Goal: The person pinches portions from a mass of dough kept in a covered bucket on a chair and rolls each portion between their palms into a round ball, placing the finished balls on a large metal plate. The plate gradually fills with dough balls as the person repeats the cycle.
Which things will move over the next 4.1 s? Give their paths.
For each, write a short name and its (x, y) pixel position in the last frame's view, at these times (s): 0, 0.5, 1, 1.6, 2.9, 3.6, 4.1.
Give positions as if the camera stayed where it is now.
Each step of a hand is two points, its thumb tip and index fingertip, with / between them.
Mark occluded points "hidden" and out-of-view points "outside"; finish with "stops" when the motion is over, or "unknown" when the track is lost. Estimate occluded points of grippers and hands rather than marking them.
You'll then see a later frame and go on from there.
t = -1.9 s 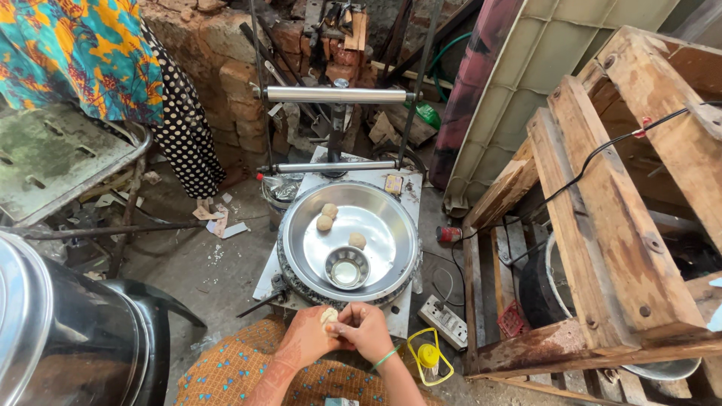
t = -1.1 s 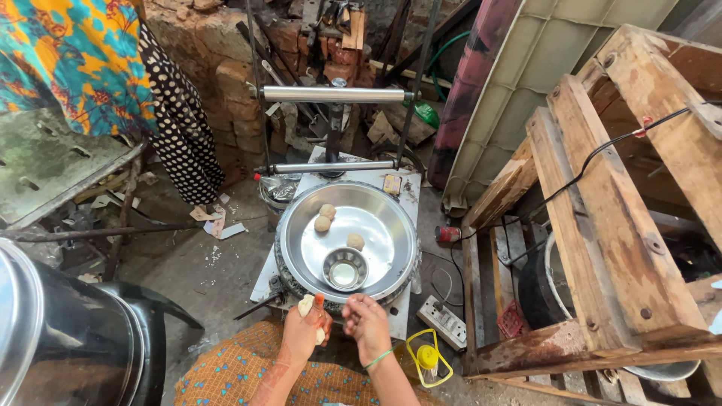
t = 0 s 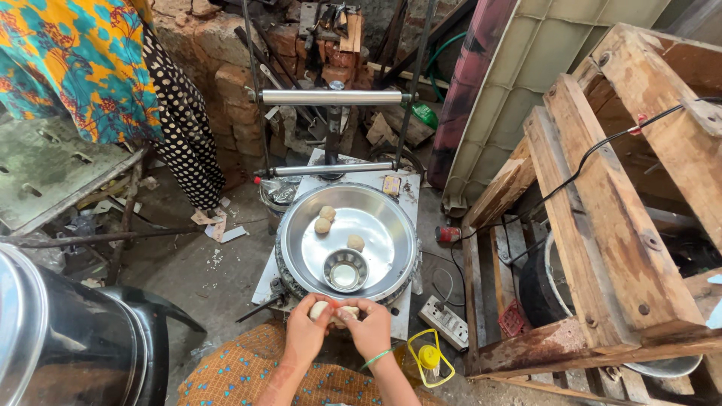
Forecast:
small dough ball: (318, 309) (279, 301) (289, 308) (318, 310) (312, 317) (311, 245) (311, 245)
small scrap of dough: (349, 311) (373, 309) (365, 311) (340, 321) (384, 308) (383, 312) hidden
left hand: (333, 304)/(332, 306) (306, 291)/(297, 286) (302, 290)/(302, 305) (317, 297)/(327, 300) (332, 308)/(325, 314) (282, 250)/(289, 244) (431, 286)/(436, 196)
right hand: (338, 312)/(339, 306) (374, 299)/(369, 295) (369, 300)/(362, 297) (320, 322)/(330, 308) (387, 296)/(382, 291) (386, 298)/(380, 294) (370, 294)/(366, 291)

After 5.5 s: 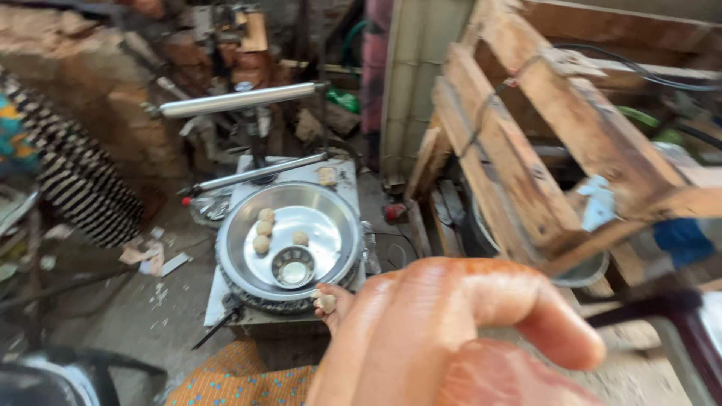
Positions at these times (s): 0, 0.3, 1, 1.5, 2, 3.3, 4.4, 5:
small dough ball: hidden hidden hidden hidden hidden outside outside (286, 343)
left hand: (551, 342)/(533, 363) outside outside (249, 356)/(262, 356) (290, 371)/(296, 364) (284, 377)/(290, 380) (283, 373)/(290, 374) (295, 378)/(272, 342)
right hand: (319, 285)/(319, 285) (329, 293)/(326, 295) outside outside outside outside outside (308, 307)/(291, 310)

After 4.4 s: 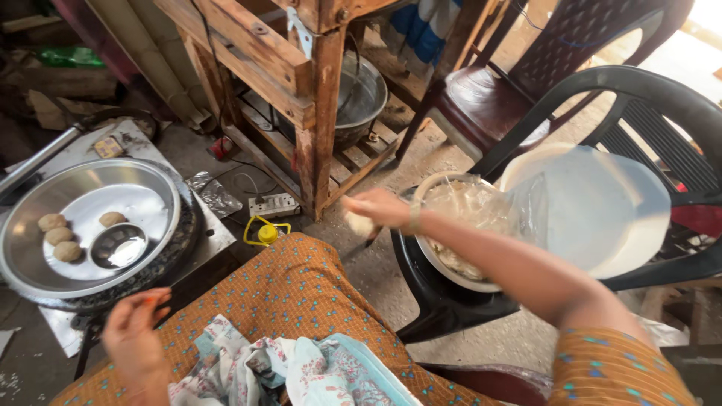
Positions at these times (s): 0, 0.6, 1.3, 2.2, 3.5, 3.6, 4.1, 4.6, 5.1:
small dough ball: (360, 221) (133, 279) (152, 255) (137, 255) (126, 267) (127, 269) (136, 265) (134, 263) (126, 266)
left hand: (147, 299)/(154, 296) (155, 292)/(105, 280) (143, 263)/(141, 250) (141, 264)/(135, 252) (116, 260)/(128, 261) (110, 259)/(128, 258) (141, 251)/(131, 261) (154, 252)/(150, 257) (137, 247)/(147, 256)
right hand: (344, 211)/(349, 217) (138, 245)/(127, 259) (154, 242)/(152, 248) (141, 252)/(127, 244) (144, 270)/(135, 261) (147, 275)/(126, 261) (151, 265)/(145, 263) (147, 257)/(140, 246) (157, 226)/(157, 226)

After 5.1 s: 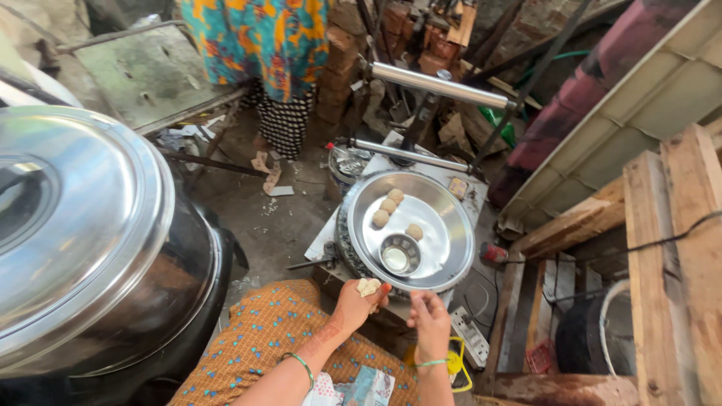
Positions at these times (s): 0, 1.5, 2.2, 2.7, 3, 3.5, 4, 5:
small dough ball: (368, 288) (375, 307) (380, 304) (354, 284) (351, 284) (355, 295) (370, 298) (350, 283)
small scrap of dough: hidden hidden (404, 306) (410, 309) (407, 311) (400, 317) (390, 313) (428, 319)
left hand: (388, 290)/(382, 300) (379, 287)/(384, 299) (382, 305)/(387, 303) (364, 276)/(369, 275) (369, 281)/(368, 279) (353, 267)/(363, 285) (383, 291)/(382, 302) (371, 282)/(367, 279)
right hand: (414, 296)/(413, 294) (388, 309)/(388, 301) (400, 303)/(398, 298) (418, 305)/(411, 297) (415, 303)/(408, 297) (380, 307)/(389, 310) (379, 310)/(384, 302) (431, 306)/(432, 304)

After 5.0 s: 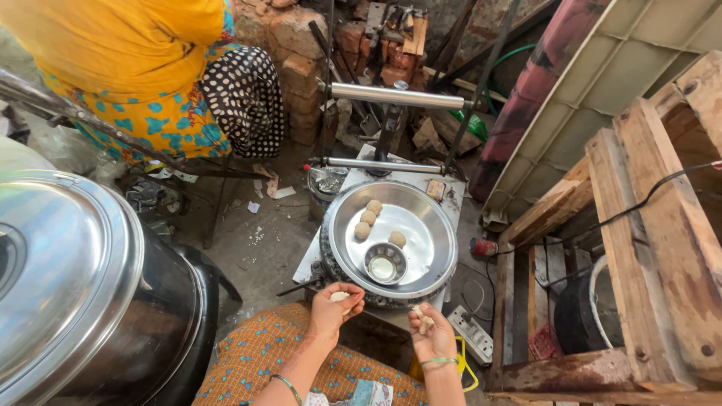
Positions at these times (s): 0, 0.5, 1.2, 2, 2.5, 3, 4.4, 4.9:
small dough ball: (340, 297) (339, 293) (342, 246) stops
small scrap of dough: (423, 320) (417, 323) (422, 339) hidden hidden hidden hidden hidden
left hand: (359, 292)/(356, 290) (329, 268)/(346, 282) (308, 268)/(329, 278) unknown
right hand: (424, 307)/(425, 305) (418, 311)/(418, 308) (426, 332)/(425, 317) outside outside outside outside outside

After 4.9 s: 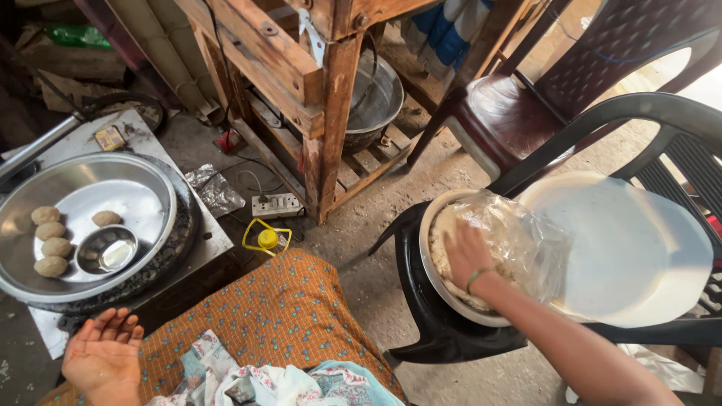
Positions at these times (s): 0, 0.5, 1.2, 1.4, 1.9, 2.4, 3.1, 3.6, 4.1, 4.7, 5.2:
large lump of dough: hidden hidden hidden (451, 220) (446, 242) (476, 222) (344, 258) (138, 264) outside (58, 182) (35, 225)
left hand: (84, 321)/(111, 309) (76, 329)/(103, 315) (418, 280)/(400, 267) (441, 261)/(422, 248) (446, 278)/(426, 263) (449, 276)/(427, 259) (330, 225)/(342, 225) (128, 260)/(107, 240) (1, 229)/outside (39, 196)/(34, 183) (41, 219)/(46, 216)
right hand: (442, 276)/(448, 231) (439, 253)/(459, 198) (439, 226)/(447, 199) (439, 220)/(447, 197) (445, 244)/(430, 229) (493, 214)/(477, 205) (374, 227)/(359, 242) (208, 233)/(185, 266) (9, 226)/(5, 212) (75, 158)/(69, 172) (31, 207)/(34, 205)

